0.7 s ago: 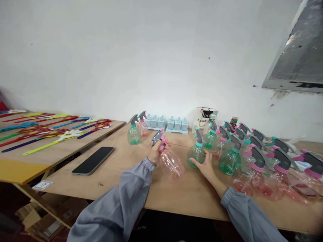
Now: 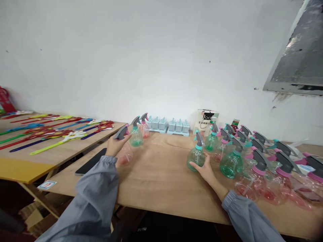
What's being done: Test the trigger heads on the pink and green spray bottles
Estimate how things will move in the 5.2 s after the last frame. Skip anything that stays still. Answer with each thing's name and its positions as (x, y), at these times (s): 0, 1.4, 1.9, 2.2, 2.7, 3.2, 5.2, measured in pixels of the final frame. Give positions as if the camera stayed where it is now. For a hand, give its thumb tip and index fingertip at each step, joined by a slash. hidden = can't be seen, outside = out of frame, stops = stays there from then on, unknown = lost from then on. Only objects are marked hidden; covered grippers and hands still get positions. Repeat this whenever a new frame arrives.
pink spray bottle: (124, 149) (126, 142) stops
green spray bottle: (196, 156) (183, 168) (174, 171) (174, 168) (172, 171) (173, 170) (112, 153)
pink spray bottle: (251, 180) (251, 180) (251, 180) (218, 175) (203, 157) (203, 156) (200, 158)
left hand: (131, 135)/(128, 135) (193, 156)/(187, 144) (178, 151)/(182, 145) (177, 148)/(181, 144) (178, 147)/(179, 148) (177, 148)/(178, 147) unknown
right hand: (191, 162)/(202, 153) (188, 175)/(192, 161) (251, 180)/(267, 169) (216, 174)/(222, 164) (200, 157)/(206, 148) (198, 159)/(206, 148) (193, 166)/(202, 152)

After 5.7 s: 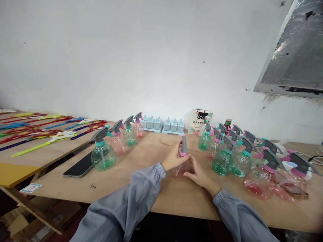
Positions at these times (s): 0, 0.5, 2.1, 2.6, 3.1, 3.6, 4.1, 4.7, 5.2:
pink spray bottle: (182, 163) (170, 164) (157, 151) (156, 146) (150, 127) stops
green spray bottle: (223, 159) hidden (199, 158) (200, 159) (198, 158) (189, 158) (170, 162) (163, 165) (165, 162)
left hand: (191, 158)/(187, 141) (177, 144)/(176, 144) (167, 140)/(163, 136) (160, 150)/(154, 139) (156, 126)/(154, 124) (180, 149)/(174, 135) (177, 151)/(177, 141) (167, 141)/(168, 145) (166, 141)/(168, 144)

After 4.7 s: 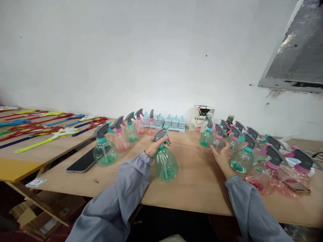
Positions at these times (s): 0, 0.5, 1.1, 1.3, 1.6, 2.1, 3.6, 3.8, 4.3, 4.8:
green spray bottle: (165, 160) (166, 157) (155, 152) (148, 146) (146, 144) (146, 133) stops
pink spray bottle: (217, 144) (216, 143) (217, 143) (216, 143) (213, 147) (199, 152) (166, 160) stops
green spray bottle: (207, 135) (207, 135) (207, 135) (207, 135) (207, 135) (207, 135) (207, 139) (206, 148) (205, 155) (205, 155)
left hand: (168, 137)/(169, 141) (167, 136)/(169, 140) (161, 132)/(163, 133) (157, 132)/(157, 130) (152, 137)/(145, 132) (151, 130)/(143, 124) (175, 147)/(178, 137) (173, 144)/(175, 139) (169, 142)/(168, 141) (167, 142)/(165, 140)
right hand: (211, 146)/(224, 140) (210, 147)/(223, 141) (210, 146)/(223, 141) (210, 147)/(224, 141) (207, 149)/(220, 145) (196, 155)/(202, 147) (203, 140)/(213, 136) (203, 151)/(212, 144) (200, 160)/(209, 151) (201, 160)/(209, 151)

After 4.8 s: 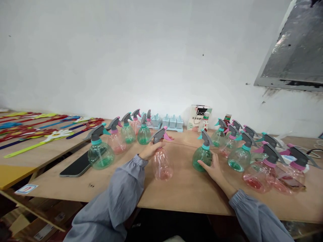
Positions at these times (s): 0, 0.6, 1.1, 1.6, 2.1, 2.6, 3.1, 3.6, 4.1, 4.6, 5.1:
pink spray bottle: (162, 161) (156, 157) (136, 144) (137, 141) stops
green spray bottle: (202, 155) (202, 156) (202, 156) (202, 156) (182, 161) (159, 162) (160, 162) (158, 166) (154, 165) (124, 158) (125, 155)
pink spray bottle: (259, 173) (259, 173) (259, 173) (259, 173) (259, 173) (236, 168) (218, 164) (203, 160) stops
left hand: (165, 142)/(162, 140) (158, 140)/(154, 141) (141, 131)/(138, 130) (144, 132)/(128, 124) (193, 151)/(185, 135) (168, 145)/(169, 138) (162, 136)/(163, 143) (162, 138)/(164, 143) (160, 138)/(161, 144) (131, 136)/(125, 135) (123, 142)/(95, 136)
right hand: (199, 159)/(207, 150) (199, 160)/(206, 150) (199, 160)/(206, 150) (198, 160)/(206, 151) (181, 172)/(187, 153) unknown

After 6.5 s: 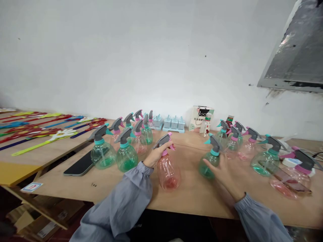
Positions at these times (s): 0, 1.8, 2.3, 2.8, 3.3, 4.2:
pink spray bottle: (169, 169) (168, 138) (167, 128) (167, 124) stops
green spray bottle: (210, 162) (204, 162) (202, 161) (181, 160) (171, 166) (167, 168)
pink spray bottle: (231, 146) (231, 146) (231, 146) (231, 146) (230, 146) (212, 155)
left hand: (173, 141)/(173, 145) (172, 144)/(167, 133) (173, 125)/(166, 120) (189, 148)/(187, 137) (171, 138)/(173, 141) (164, 133)/(171, 140)
right hand: (205, 159)/(213, 151) (199, 161)/(206, 150) (196, 164)/(206, 151) (186, 170)/(195, 149) (223, 140)/(239, 136) (207, 153)/(217, 146)

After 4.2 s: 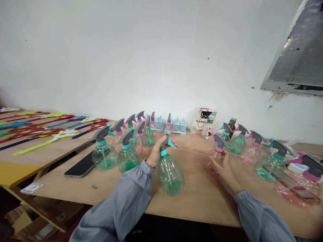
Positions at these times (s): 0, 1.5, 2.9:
green spray bottle: (170, 171) (166, 138) (167, 132)
pink spray bottle: (216, 159) hidden (170, 167)
left hand: (167, 135)/(173, 142) (172, 133)/(161, 132) (176, 142)/(175, 147)

